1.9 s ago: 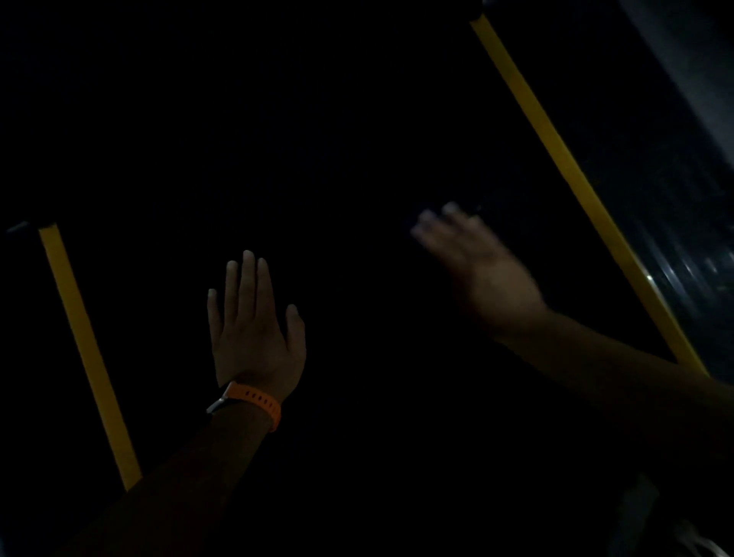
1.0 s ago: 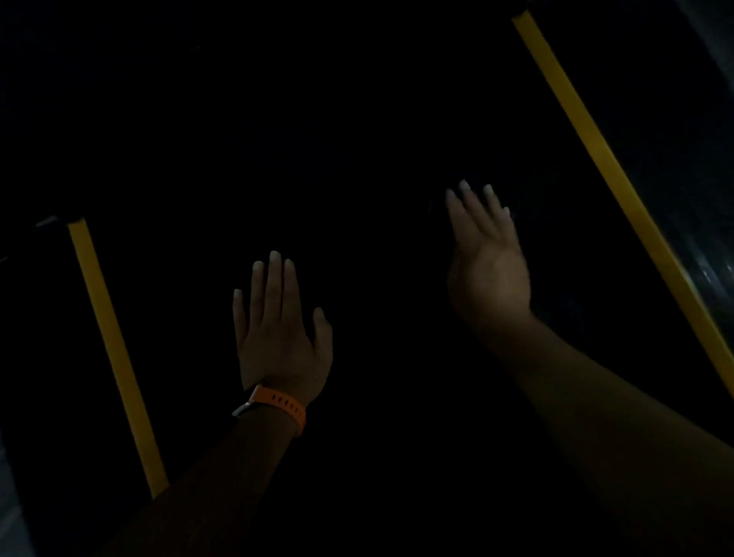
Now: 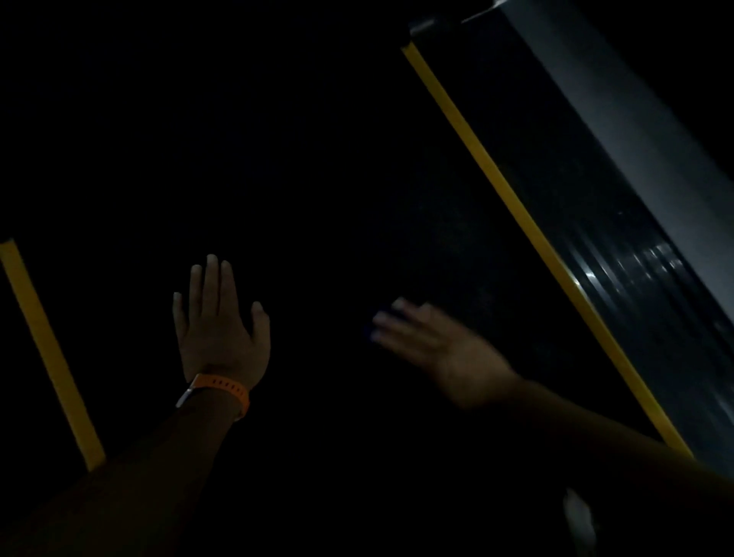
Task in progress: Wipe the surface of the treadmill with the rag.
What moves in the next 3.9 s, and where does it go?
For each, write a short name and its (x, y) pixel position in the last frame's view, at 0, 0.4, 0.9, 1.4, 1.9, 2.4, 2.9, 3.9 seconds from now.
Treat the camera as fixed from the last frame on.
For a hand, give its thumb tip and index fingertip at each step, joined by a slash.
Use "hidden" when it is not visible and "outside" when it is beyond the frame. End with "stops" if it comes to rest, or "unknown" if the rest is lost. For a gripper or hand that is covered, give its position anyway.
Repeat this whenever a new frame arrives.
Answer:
dark blue rag: (382, 325) (427, 286) (508, 285) (416, 366) (362, 350) (307, 283) (291, 349) (293, 407)
left hand: (253, 303)/(219, 265) (251, 303)/(216, 263) (359, 413)/(311, 374) (359, 414)/(311, 373) (359, 411)/(312, 372) (359, 411)/(312, 372) (352, 418)/(305, 380) (295, 438)/(238, 403)
right hand: (416, 357)/(382, 325) (452, 329)/(430, 289) (512, 337)/(514, 284) (460, 406)/(424, 373) (405, 345)/(360, 334) (343, 308)/(308, 279) (338, 349)/(290, 343) (336, 411)/(292, 405)

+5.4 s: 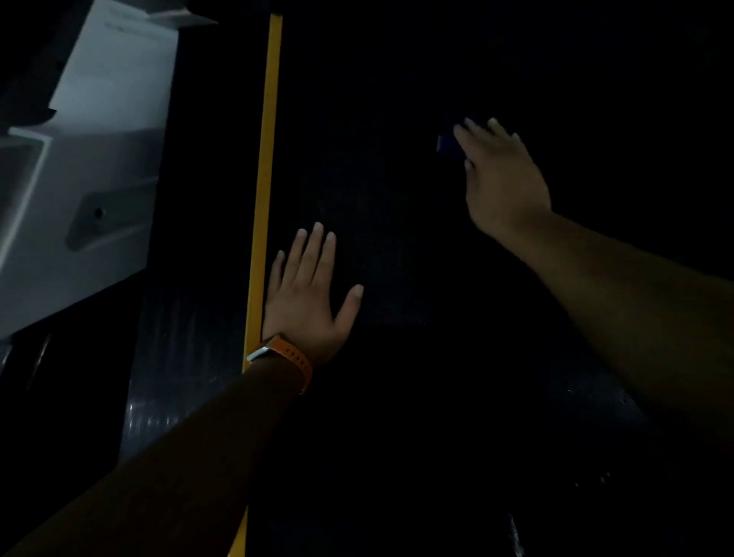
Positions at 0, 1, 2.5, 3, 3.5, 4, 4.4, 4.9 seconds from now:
dark blue rag: (452, 141) (343, 208) (342, 210) (317, 248) (292, 289) (334, 382) (370, 366) (397, 396)
left hand: (353, 284)/(325, 234) (275, 294)/(250, 238) (265, 286)/(245, 236) (248, 369)/(224, 317) stops
right hand: (474, 172)/(464, 128) (375, 248)/(347, 205) (380, 238)/(346, 201) (351, 275)/(317, 232) (320, 330)/(286, 290) (363, 427)/(320, 401) (396, 406)/(364, 370) (430, 419)/(390, 392)

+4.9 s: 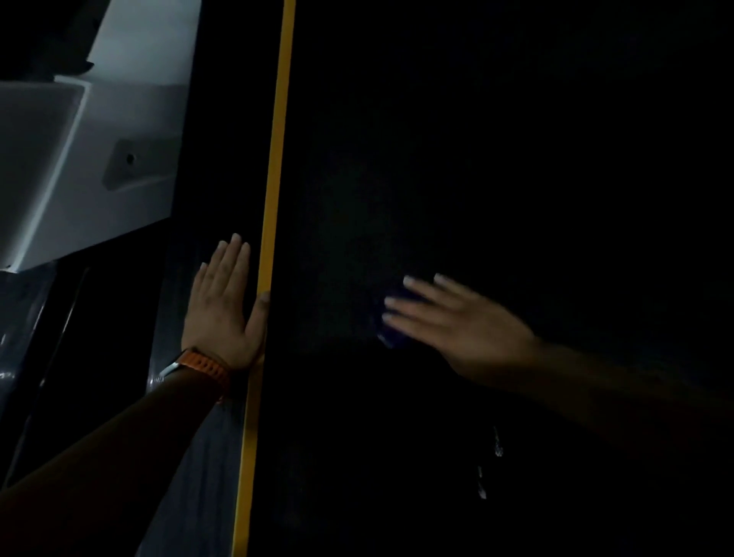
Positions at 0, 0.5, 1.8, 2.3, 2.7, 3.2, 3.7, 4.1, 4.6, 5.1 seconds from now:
dark blue rag: (396, 318) (445, 233) (649, 187) (698, 247) (706, 275) (613, 318) (567, 366) (512, 416) (506, 350) (523, 269)
left hand: (265, 289)/(242, 244) (271, 290)/(243, 244) (455, 285)/(427, 230) (488, 288)/(466, 233) (492, 289)/(471, 233) (490, 289)/(471, 233) (480, 304)/(456, 250) (435, 363)/(414, 309) (435, 363)/(414, 309) (422, 367)/(405, 317)
right hand: (425, 339)/(389, 314) (492, 266)/(453, 225) (669, 232)/(659, 180) (668, 310)/(681, 254) (655, 330)/(696, 274) (585, 385)/(602, 325) (596, 437)/(565, 375) (556, 471)/(505, 435) (558, 378)/(516, 338) (530, 319)/(524, 265)

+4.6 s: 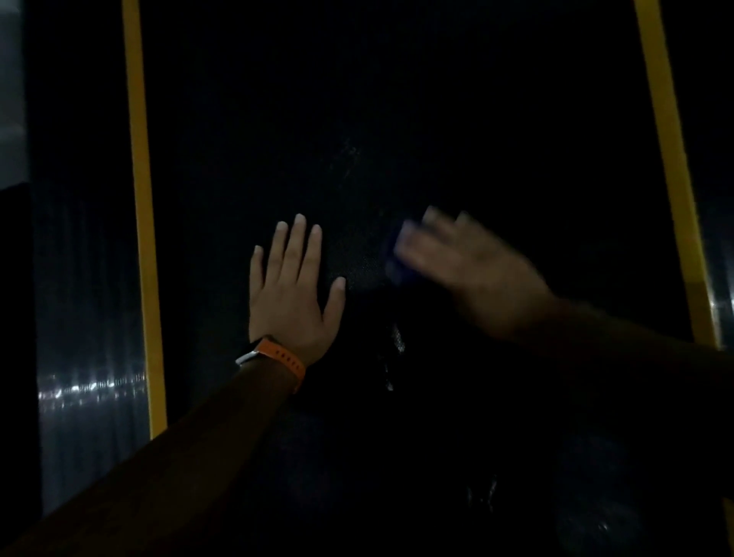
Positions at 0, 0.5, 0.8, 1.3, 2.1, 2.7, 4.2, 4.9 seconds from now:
dark blue rag: (401, 253) (405, 166) (328, 236) (311, 113) (347, 208) (328, 301) (197, 215) (211, 331)
left hand: (335, 276)/(308, 226) (322, 281)/(301, 236) (266, 307)/(239, 260) (268, 308)/(240, 260) (264, 306)/(240, 260) (263, 306)/(237, 258) (177, 342)/(138, 289) (177, 348)/(142, 292)
right hand: (452, 272)/(408, 238) (421, 218)/(405, 162) (375, 254)/(326, 224) (341, 154)/(309, 105) (396, 237)/(351, 198) (358, 339)/(330, 295) (245, 233)/(197, 202) (263, 336)/(206, 320)

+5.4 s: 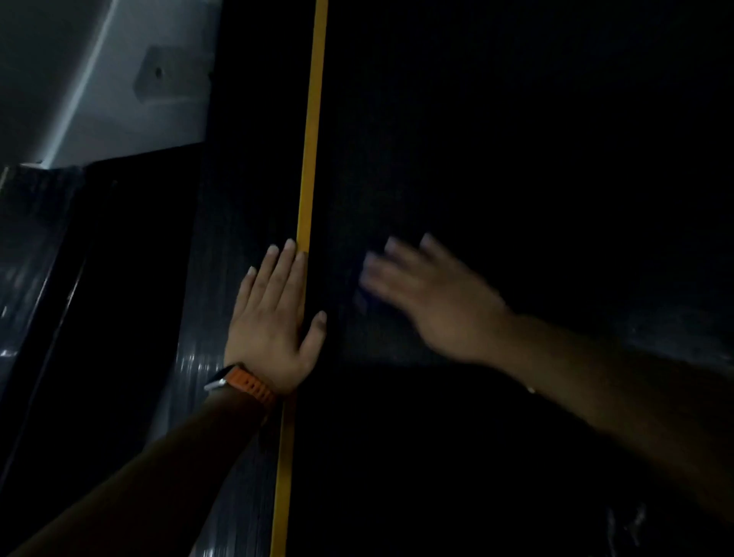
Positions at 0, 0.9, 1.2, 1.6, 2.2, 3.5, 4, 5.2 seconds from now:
dark blue rag: (367, 279) (441, 238) (392, 343) (418, 329) (462, 347) (548, 363) (723, 317) outside
left hand: (319, 311)/(296, 252) (307, 346)/(278, 296) (308, 347)/(278, 297) (311, 347)/(277, 297) (389, 346)/(357, 296) (505, 334)/(484, 277) (508, 336)/(487, 278) (512, 338)/(485, 281)
right hand: (415, 304)/(369, 271) (465, 288)/(447, 234) (439, 366)/(395, 331) (460, 354)/(419, 315) (485, 394)/(465, 343) (596, 415)/(567, 368) (723, 391)/outside outside

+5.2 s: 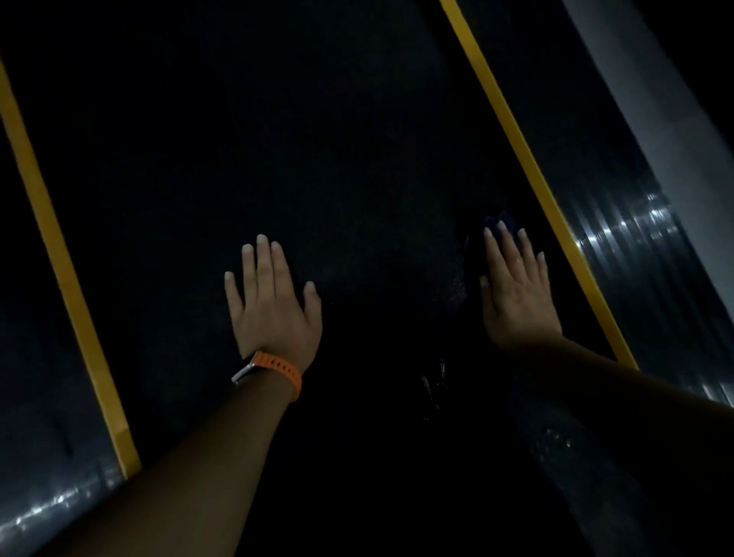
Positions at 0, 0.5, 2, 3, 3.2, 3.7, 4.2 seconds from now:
dark blue rag: (498, 232) (433, 271) (446, 281) (347, 402) (353, 264) (308, 236) (229, 385)
left hand: (304, 285)/(266, 248) (322, 302)/(282, 267) (358, 353)/(323, 314) (303, 382)/(269, 344) (304, 383)/(270, 345) (302, 384)/(266, 346) (241, 456)/(197, 421)
right hand: (483, 275)/(491, 232) (448, 314)/(433, 270) (455, 321)/(447, 276) (391, 424)/(342, 409) (384, 290)/(355, 256) (321, 278)/(305, 234) (266, 399)/(217, 383)

